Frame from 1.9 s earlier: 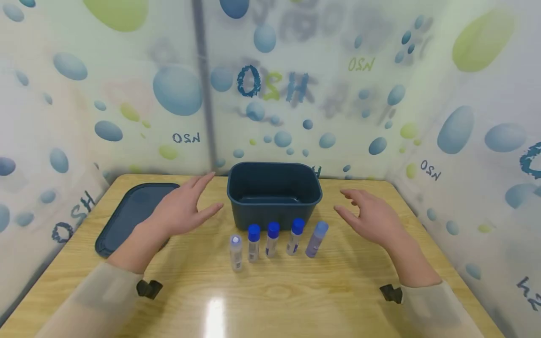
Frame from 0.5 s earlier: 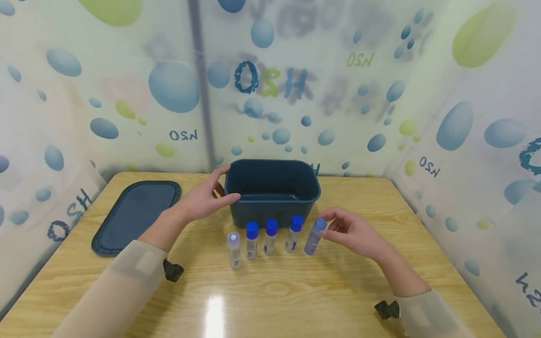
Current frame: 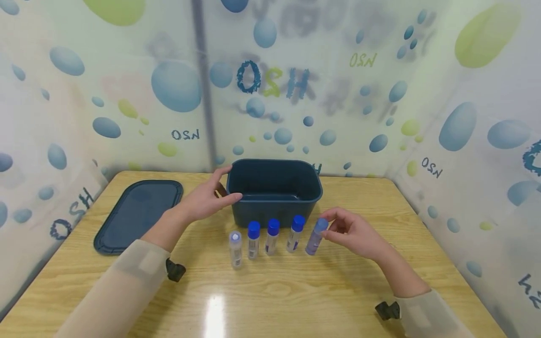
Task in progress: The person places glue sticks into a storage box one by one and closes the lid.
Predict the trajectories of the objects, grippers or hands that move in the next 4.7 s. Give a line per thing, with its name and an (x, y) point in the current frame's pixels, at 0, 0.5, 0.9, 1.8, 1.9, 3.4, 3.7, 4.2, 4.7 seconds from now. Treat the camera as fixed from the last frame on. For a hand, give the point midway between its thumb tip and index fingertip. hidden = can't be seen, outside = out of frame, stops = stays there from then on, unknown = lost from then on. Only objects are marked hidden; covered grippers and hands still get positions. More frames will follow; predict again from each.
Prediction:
purple glue stick with light blue cap: (317, 237) (323, 229) (330, 217) (327, 179) (322, 175) (276, 172) (272, 174) (267, 175) (262, 180)
right hand: (317, 228) (324, 220) (331, 206) (328, 164) (324, 160) (273, 159) (269, 161) (262, 162) (258, 170)

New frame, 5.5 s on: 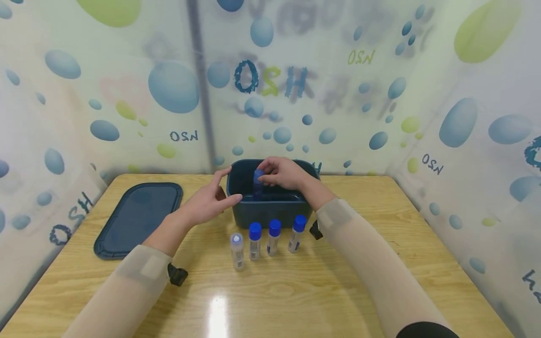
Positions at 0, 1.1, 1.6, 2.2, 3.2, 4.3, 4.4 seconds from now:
right hand: (254, 176) (253, 173) (255, 161) (276, 156) (298, 212) (294, 227) (293, 227)

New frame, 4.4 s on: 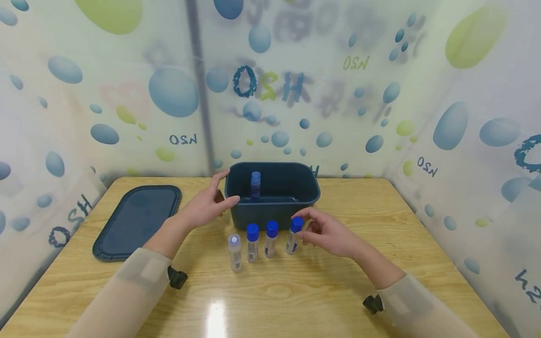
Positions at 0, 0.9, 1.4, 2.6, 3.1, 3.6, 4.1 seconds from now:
clear glue stick with dark blue cap: (294, 236) (298, 234) (301, 227) (310, 177) (299, 166) (283, 169) (276, 173)
right hand: (291, 229) (295, 228) (299, 219) (310, 166) (298, 154) (281, 157) (271, 163)

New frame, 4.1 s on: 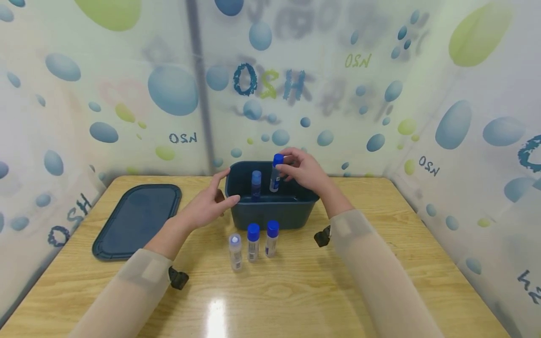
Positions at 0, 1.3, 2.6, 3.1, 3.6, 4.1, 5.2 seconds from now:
clear glue stick with dark blue cap: (276, 173) (271, 185) stops
right hand: (272, 162) (267, 176) (267, 176) (267, 176) (270, 160) (279, 164) (275, 221)

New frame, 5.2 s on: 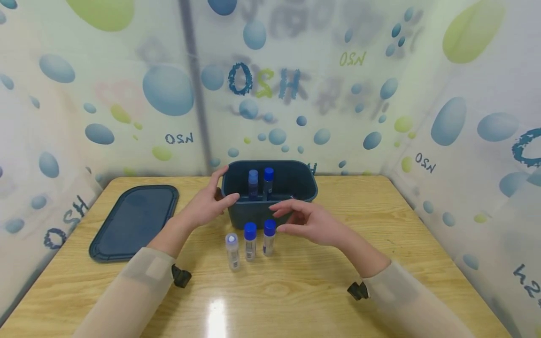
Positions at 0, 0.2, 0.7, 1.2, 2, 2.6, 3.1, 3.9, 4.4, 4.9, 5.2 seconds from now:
clear glue stick with dark blue cap: (269, 238) (269, 238) (269, 238) (269, 238) (286, 228) (299, 201) (306, 171) (295, 171) (286, 173) (284, 177) (285, 180)
right hand: (271, 220) (267, 226) (265, 229) (264, 229) (281, 219) (300, 188) (307, 157) (292, 157) (282, 160) (279, 164) (279, 168)

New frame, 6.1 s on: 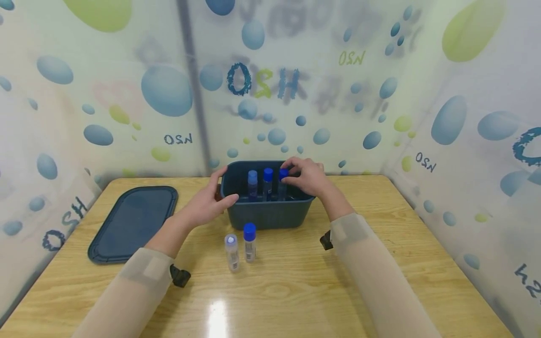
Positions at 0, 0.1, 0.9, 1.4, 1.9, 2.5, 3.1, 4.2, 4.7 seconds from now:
right hand: (278, 174) (278, 174) (277, 173) (279, 168) (281, 159) (276, 178) (266, 206) (244, 236) (242, 236)

